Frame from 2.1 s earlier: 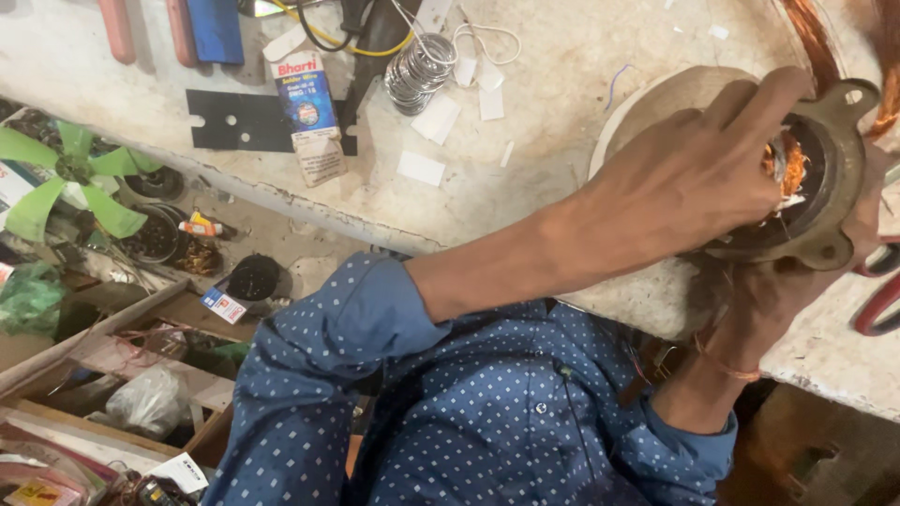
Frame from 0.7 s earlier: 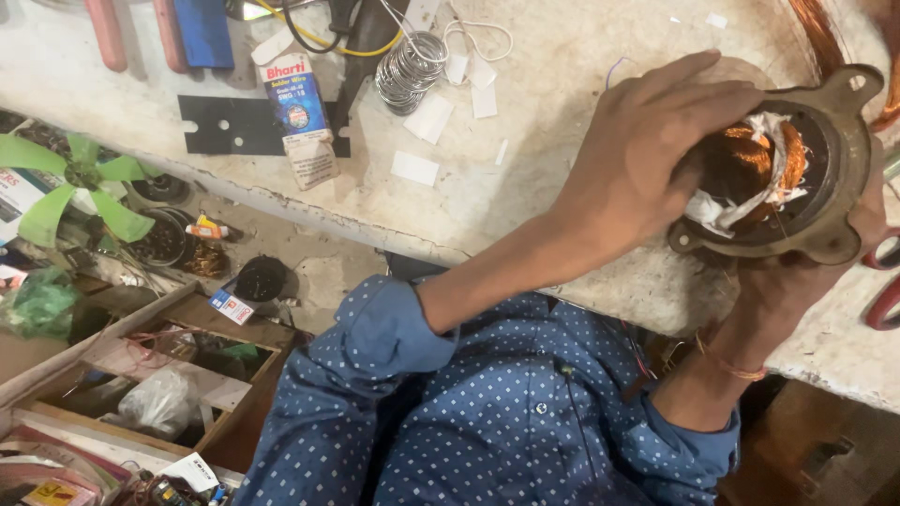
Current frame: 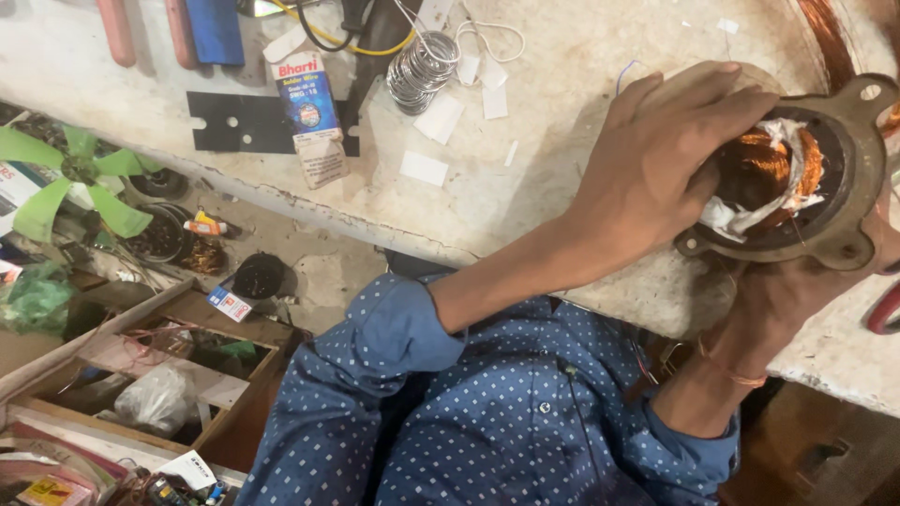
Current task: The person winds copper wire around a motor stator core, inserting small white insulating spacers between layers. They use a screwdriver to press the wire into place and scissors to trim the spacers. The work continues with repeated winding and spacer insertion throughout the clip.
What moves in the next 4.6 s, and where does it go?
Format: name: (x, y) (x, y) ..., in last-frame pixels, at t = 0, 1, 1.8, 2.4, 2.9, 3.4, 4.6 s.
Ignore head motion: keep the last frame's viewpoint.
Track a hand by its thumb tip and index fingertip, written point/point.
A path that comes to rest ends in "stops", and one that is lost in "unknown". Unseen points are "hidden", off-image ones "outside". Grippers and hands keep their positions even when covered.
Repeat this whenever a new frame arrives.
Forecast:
small white insulating paper spacer: (495, 103) (495, 103) (517, 106) (534, 108) (613, 144) (593, 145) (603, 160)
red-handled scissors: (887, 301) (887, 301) (887, 301) outside outside outside outside
left hand: (695, 163)/(761, 90) (702, 170)/(770, 85) (509, 138)/(497, 88) (526, 98)/(535, 91) (612, 153)/(623, 130) (603, 152)/(616, 126) (611, 166)/(622, 141)
right hand: (764, 178)/(831, 151) (795, 173)/(841, 123) (819, 184)/(885, 147) (896, 226)/outside (858, 266)/outside (893, 251)/outside outside

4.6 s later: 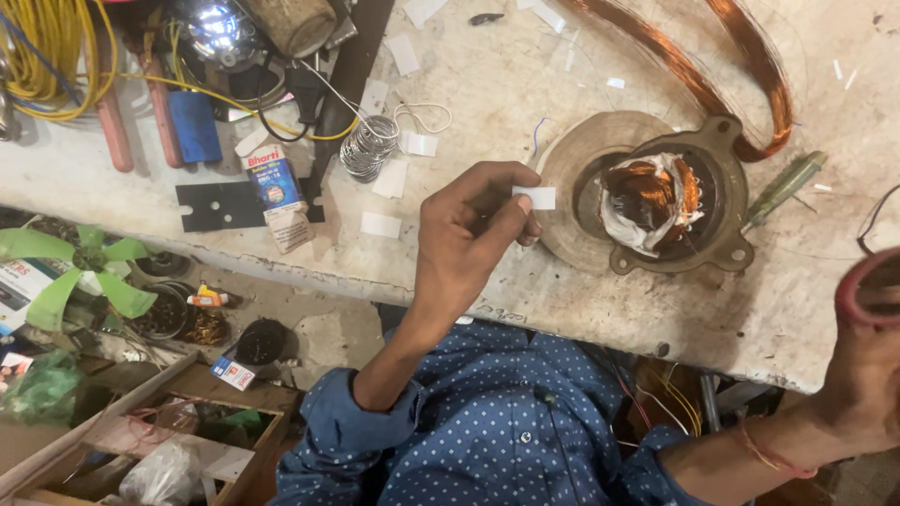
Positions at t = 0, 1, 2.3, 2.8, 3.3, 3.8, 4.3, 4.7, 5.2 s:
small white insulating paper spacer: (534, 198) (507, 183) (520, 187) (572, 213) (605, 264) (612, 266) (627, 227) hidden hidden
red-handled scissors: (872, 285) (526, 276) (855, 360) (852, 245) (825, 248) stops
left hand: (529, 204)/(535, 182) (514, 185)/(508, 166) (515, 193)/(522, 171) (555, 217)/(577, 193) (592, 255)/(596, 228) (616, 275)/(623, 239) (615, 236)/(617, 216) (607, 213)/(617, 191) (617, 207)/(618, 198)
right hand: outside (503, 369)/(512, 319) (808, 364)/(870, 353) (819, 277)/(829, 268) (634, 297)/(663, 274) (621, 265)/(640, 256) (690, 279)/(695, 249) (701, 219)/(725, 196) (683, 202)/(702, 177)

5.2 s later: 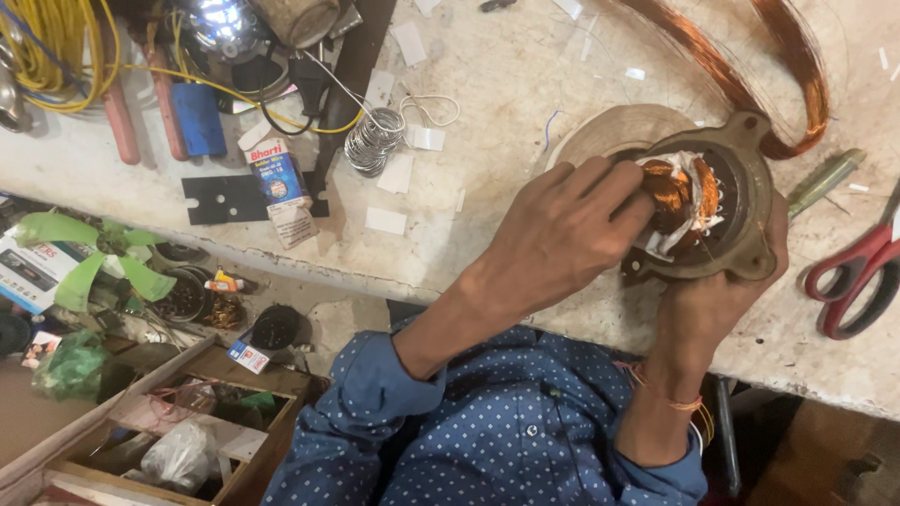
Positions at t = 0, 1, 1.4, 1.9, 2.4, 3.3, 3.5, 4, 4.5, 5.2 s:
motor stator with copper windings: (693, 200) (702, 196) (699, 199) (698, 199) (699, 197) (707, 198) stops
left hand: (628, 209)/(630, 199) (634, 202)/(636, 190) (629, 202)/(631, 177) (631, 187)/(661, 133) (633, 190)/(662, 127) (638, 194)/(663, 130) (640, 191)/(664, 129) (634, 194)/(660, 128) (641, 190)/(662, 125) (635, 194)/(658, 131)
right hand: (699, 205)/(721, 179) (701, 208)/(730, 180) (683, 215)/(740, 169) (690, 218)/(738, 188) (679, 211)/(730, 174) (718, 209)/(782, 168) (703, 195)/(731, 164) (731, 190)/(735, 168) (724, 217)/(775, 174) (720, 199)/(773, 169)

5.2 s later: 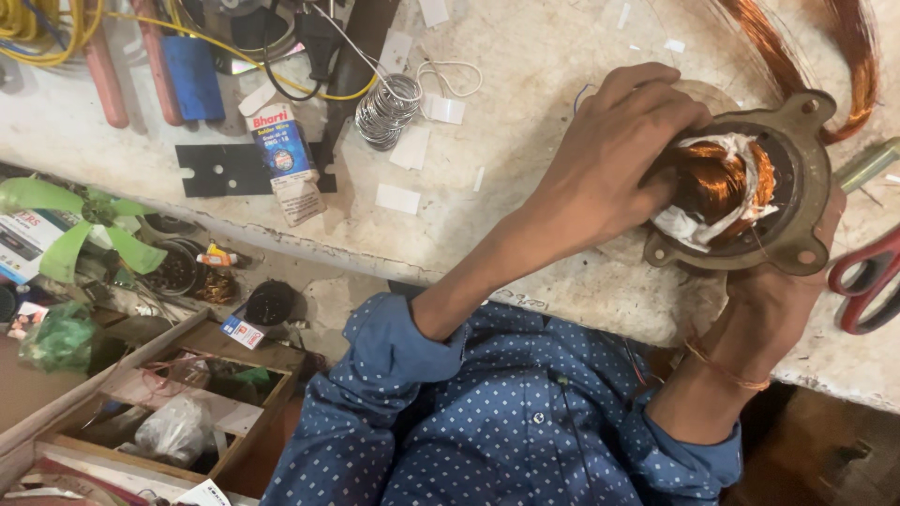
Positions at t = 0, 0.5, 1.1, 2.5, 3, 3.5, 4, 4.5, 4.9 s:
motor stator with copper windings: (740, 186) (737, 186) (733, 177) (722, 191) (691, 190) (677, 192) (669, 192) (700, 196) (698, 191)
left hand: (663, 178)/(695, 111) (680, 178)/(706, 108) (647, 260)/(672, 199) (649, 239)/(666, 216) (646, 255)/(650, 220) (618, 188)/(624, 149) (613, 188)/(614, 152) (641, 186)/(658, 142) (649, 175)/(670, 157)
right hand: (748, 185)/(805, 155) (733, 197)/(828, 144) (826, 228)/(816, 219) (854, 161)/(838, 145) (731, 249)/(778, 191) (725, 212)/(765, 165) (687, 185)/(719, 159) (717, 179)/(750, 158) (732, 200)/(755, 173)

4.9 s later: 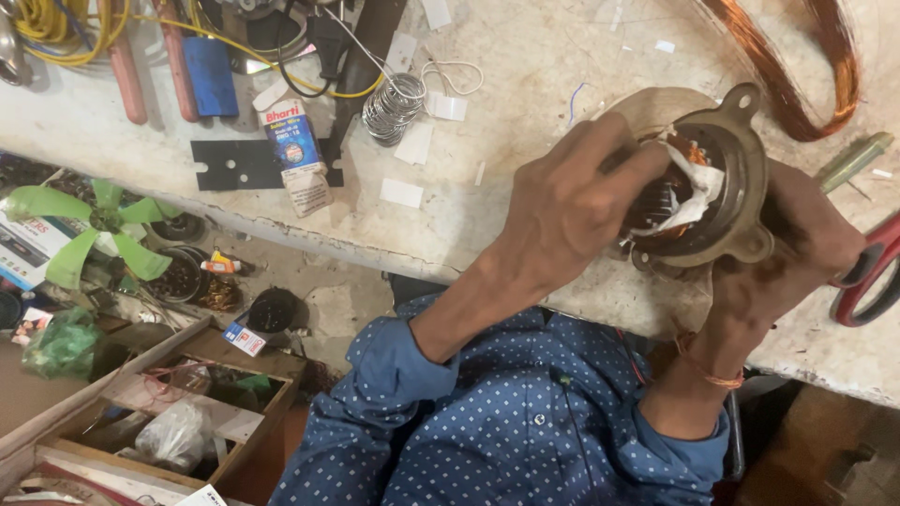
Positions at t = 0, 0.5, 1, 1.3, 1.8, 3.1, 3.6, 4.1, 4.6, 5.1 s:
motor stator with copper windings: (692, 183) (702, 184) (702, 183) (703, 182) (696, 182) (708, 183) (703, 188) (716, 185) (738, 195) (742, 197)
left hand: (644, 168)/(663, 149) (653, 200)/(675, 178) (655, 178)/(644, 169) (653, 170)/(664, 151) (661, 194)/(649, 187) (699, 185)/(685, 180) (680, 160)/(676, 164) (661, 178)/(686, 144) (667, 186)/(700, 160) (683, 178)/(690, 168)
right hand: (725, 190)/(747, 167) (719, 208)/(743, 161) (745, 217)/(739, 177) (736, 227)/(734, 172) (714, 207)/(737, 178) (722, 196)/(738, 147) (729, 175)/(734, 167) (754, 200)/(739, 163) (761, 199)/(768, 186) (726, 178)/(756, 147)

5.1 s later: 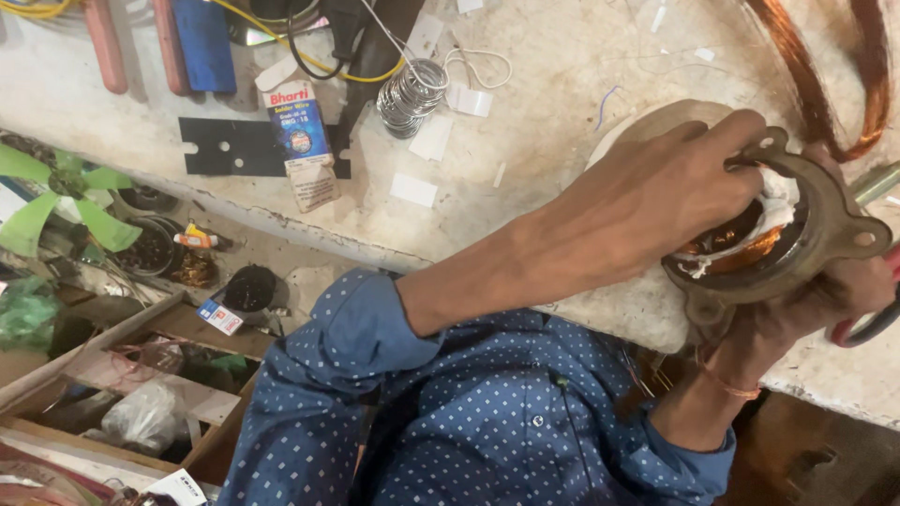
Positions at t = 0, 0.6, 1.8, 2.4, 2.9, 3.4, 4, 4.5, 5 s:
left hand: (706, 198)/(716, 190) (754, 175)/(767, 158) (750, 171)/(809, 108) (755, 172)/(811, 131) (786, 182)/(752, 167) (764, 182)/(763, 173) (785, 170)/(835, 74) (745, 173)/(736, 177) (781, 175)/(745, 163)
right hand: (753, 204)/(787, 175) (712, 231)/(807, 177) (814, 237)/(860, 156) (810, 239)/(856, 164) (807, 239)/(834, 176) (800, 219)/(840, 157) (762, 191)/(821, 146) (757, 186)/(817, 147) (793, 194)/(835, 146)

